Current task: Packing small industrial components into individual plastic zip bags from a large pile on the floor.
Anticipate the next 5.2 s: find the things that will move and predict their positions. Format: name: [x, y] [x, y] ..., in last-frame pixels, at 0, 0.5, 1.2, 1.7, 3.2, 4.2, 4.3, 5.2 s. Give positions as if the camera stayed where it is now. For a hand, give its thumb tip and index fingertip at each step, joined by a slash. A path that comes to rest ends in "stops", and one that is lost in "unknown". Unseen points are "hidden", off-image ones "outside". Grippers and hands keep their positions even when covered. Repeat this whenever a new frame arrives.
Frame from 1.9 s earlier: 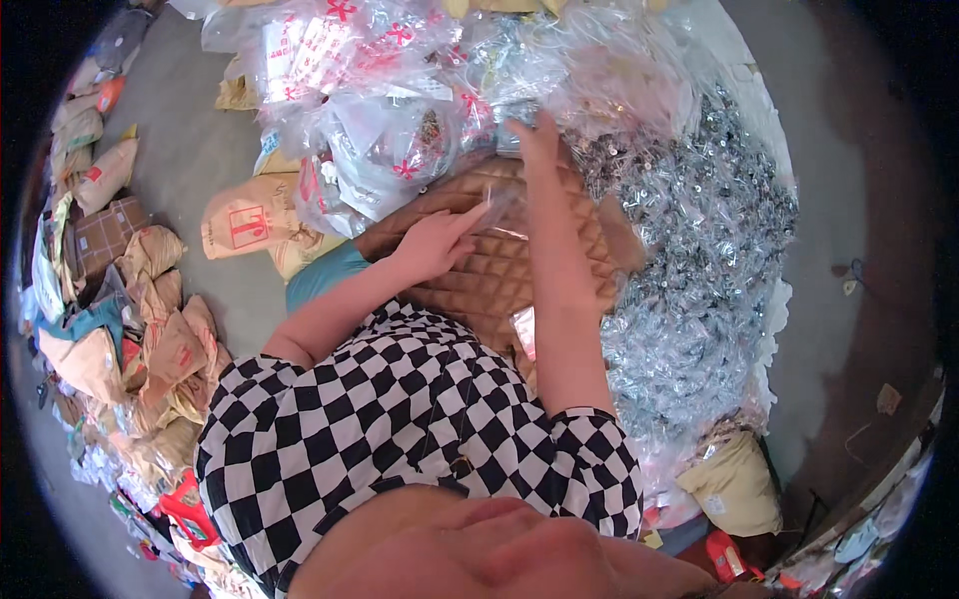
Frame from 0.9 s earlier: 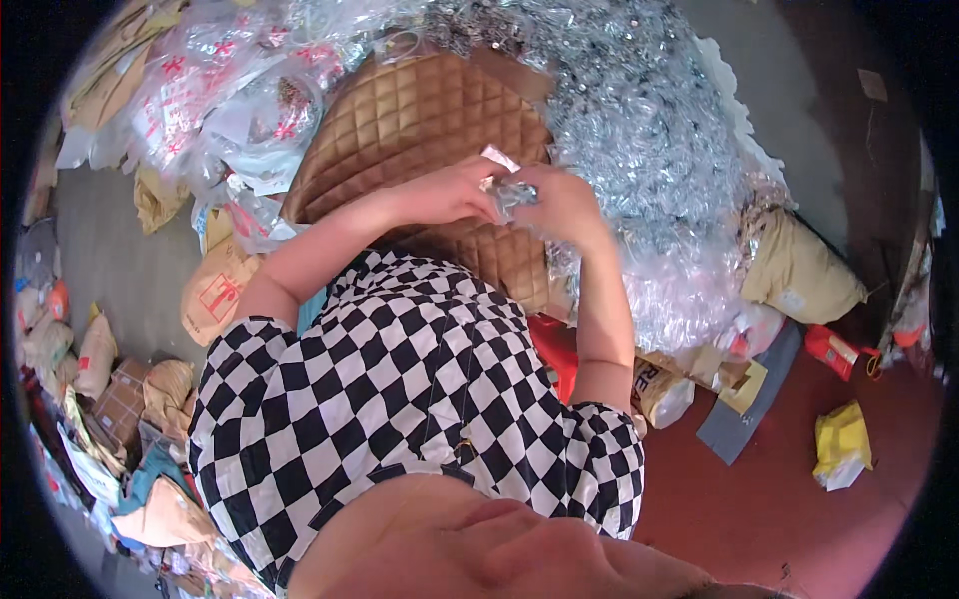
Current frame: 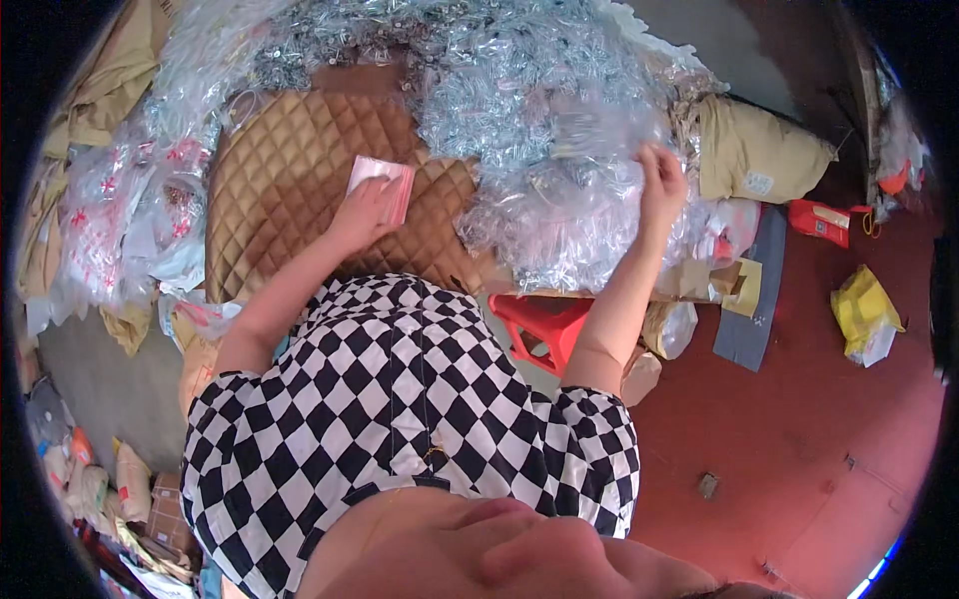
clear zip bag: hidden hidden [339, 225] [357, 241] hidden [421, 266] [426, 273] hidden
bunch of small metal part packets: hidden hidden [299, 111] [378, 97] hidden [421, 268] [425, 275] hidden
clear packet with ring: [244, 109] [244, 109] [244, 109] [338, 96] hidden hidden hidden hidden
left hand: [390, 209]/[393, 173] [380, 252]/[375, 250] [338, 226]/[344, 217] [353, 224]/[350, 224] [367, 279]/[365, 272] [408, 268]/[412, 265] [418, 263]/[424, 262] [398, 251]/[404, 223]
right hand: [637, 153]/[638, 146] [625, 146]/[640, 130] [299, 129]/[301, 88] [369, 103]/[380, 88] [356, 253]/[335, 245] [430, 281]/[415, 260] [437, 275]/[425, 252] [645, 227]/[659, 212]

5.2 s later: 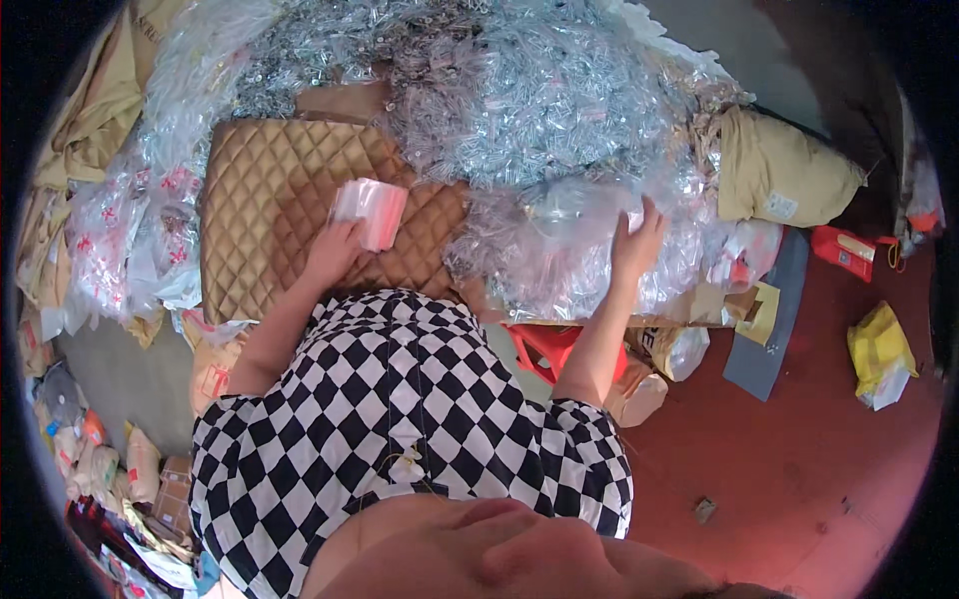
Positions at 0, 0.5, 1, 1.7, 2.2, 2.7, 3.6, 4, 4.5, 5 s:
clear zip bag: hidden hidden [313, 239] [249, 231] [243, 209] [256, 271] [248, 279] [324, 283] [397, 331] hidden
bunch of small metal part packets: hidden hidden hidden [253, 77] [264, 89] [251, 110] [308, 211] [325, 280] [400, 335] hidden
left hand: [359, 250]/[362, 221] [334, 264]/[334, 260] [295, 234]/[295, 226] [242, 229]/[233, 222] [247, 246]/[237, 217] [244, 269]/[245, 255] [239, 278]/[243, 265] [325, 322]/[337, 316] [380, 333]/[394, 332] [369, 265]/[373, 230]
right hand: [620, 211]/[636, 194] [595, 99]/[600, 86] [373, 38]/[375, 24] [245, 91]/[254, 56] [248, 67]/[257, 64] [240, 89]/[242, 90] [304, 234]/[311, 209] [329, 291]/[329, 269] [414, 353]/[393, 326] [569, 268]/[571, 259]

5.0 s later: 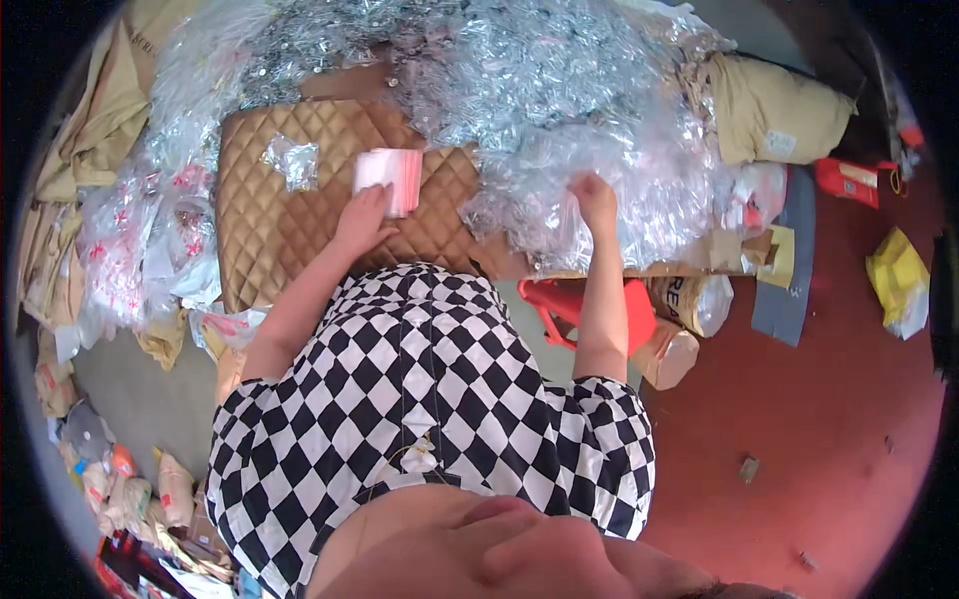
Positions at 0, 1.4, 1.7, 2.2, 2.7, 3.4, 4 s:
clear zip bag: hidden [290, 257] [276, 218] [208, 236] [349, 216] [402, 245] [399, 254]
bunch of small metal part packets: hidden [369, 40] [307, 155] [351, 182] [389, 211] [404, 241] [399, 254]
left hand: [389, 219]/[388, 186] [287, 245]/[287, 246] [274, 222]/[266, 220] [213, 257]/[202, 241] [340, 243]/[352, 233] [393, 266]/[404, 261] [384, 286]/[394, 282]
right hand: [572, 183]/[573, 176] [358, 37]/[365, 27] [315, 146]/[310, 131] [355, 165]/[350, 164] [384, 196]/[377, 188] [419, 247]/[406, 233] [404, 243]/[390, 236]

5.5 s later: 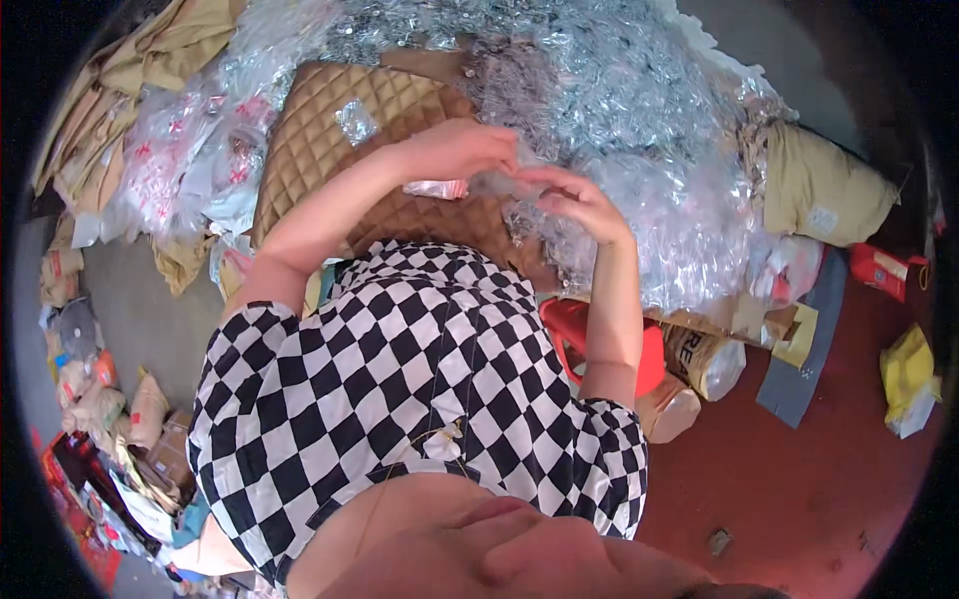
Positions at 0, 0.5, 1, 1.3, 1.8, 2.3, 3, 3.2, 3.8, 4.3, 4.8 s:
small shiny silver packet: [355, 121] [355, 121] [355, 121] [355, 121] [355, 121] [355, 121] [355, 121] [442, 106] hidden hidden hidden
clear zip bag: [512, 180] [519, 201] [532, 214] hidden hidden hidden hidden hidden hidden hidden hidden
bunch of small metal part packets: [512, 184] [519, 206] [529, 219] hidden hidden hidden hidden hidden hidden hidden hidden
clear zip bag: hidden hidden hidden hidden hidden hidden [468, 214] [458, 203] [427, 155] [453, 171] [549, 203]
bunch of small metal part packets: hidden hidden hidden hidden hidden hidden hidden hidden [509, 40] [537, 93] [556, 201]
left hand: [495, 173]/[503, 170] [513, 178]/[516, 181] [499, 151]/[510, 145] [434, 205]/[437, 172] [419, 208]/[422, 184] [422, 200]/[422, 195] [451, 182]/[444, 182] [446, 193]/[434, 189] [426, 163]/[419, 152] [454, 162]/[461, 147] [534, 237]/[545, 230]
right hand: [542, 206]/[518, 175] [534, 230]/[529, 194] [551, 212]/[544, 199] [747, 225]/[738, 216] [735, 258]/[746, 261] [678, 109]/[700, 107] [441, 120]/[430, 92] [456, 105]/[448, 86] [484, 56]/[508, 36] [544, 99]/[550, 70] [551, 222]/[558, 184]

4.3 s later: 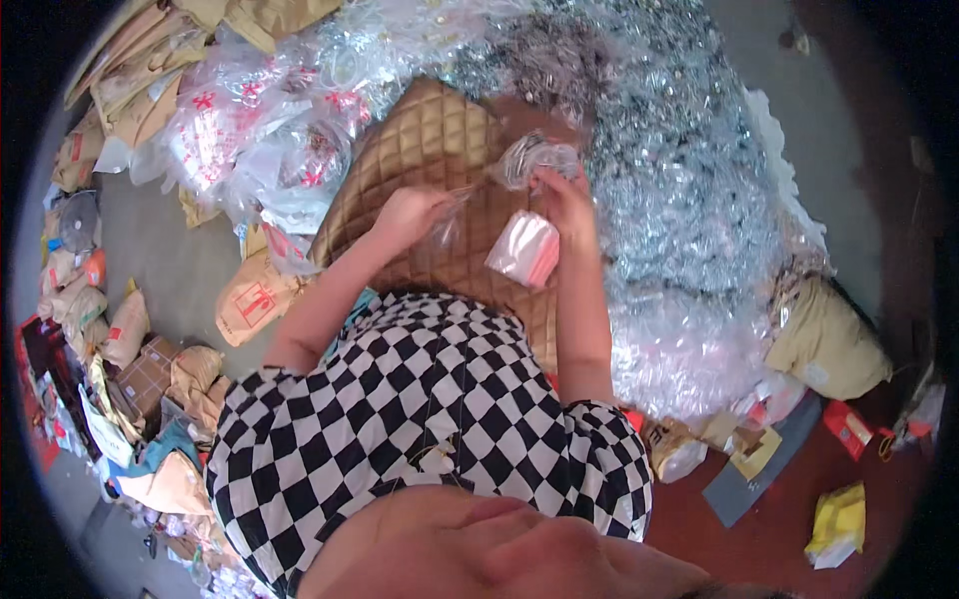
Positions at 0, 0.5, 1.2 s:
clear zip bag: [448, 220] [530, 263] [587, 284]
bunch of small metal part packets: [535, 162] [536, 262] [587, 284]
left hand: [450, 212]/[458, 200] [512, 291]/[523, 286] [572, 302]/[580, 302]
right hand: [541, 169]/[551, 142] [529, 281]/[540, 247] [590, 321]/[587, 308]

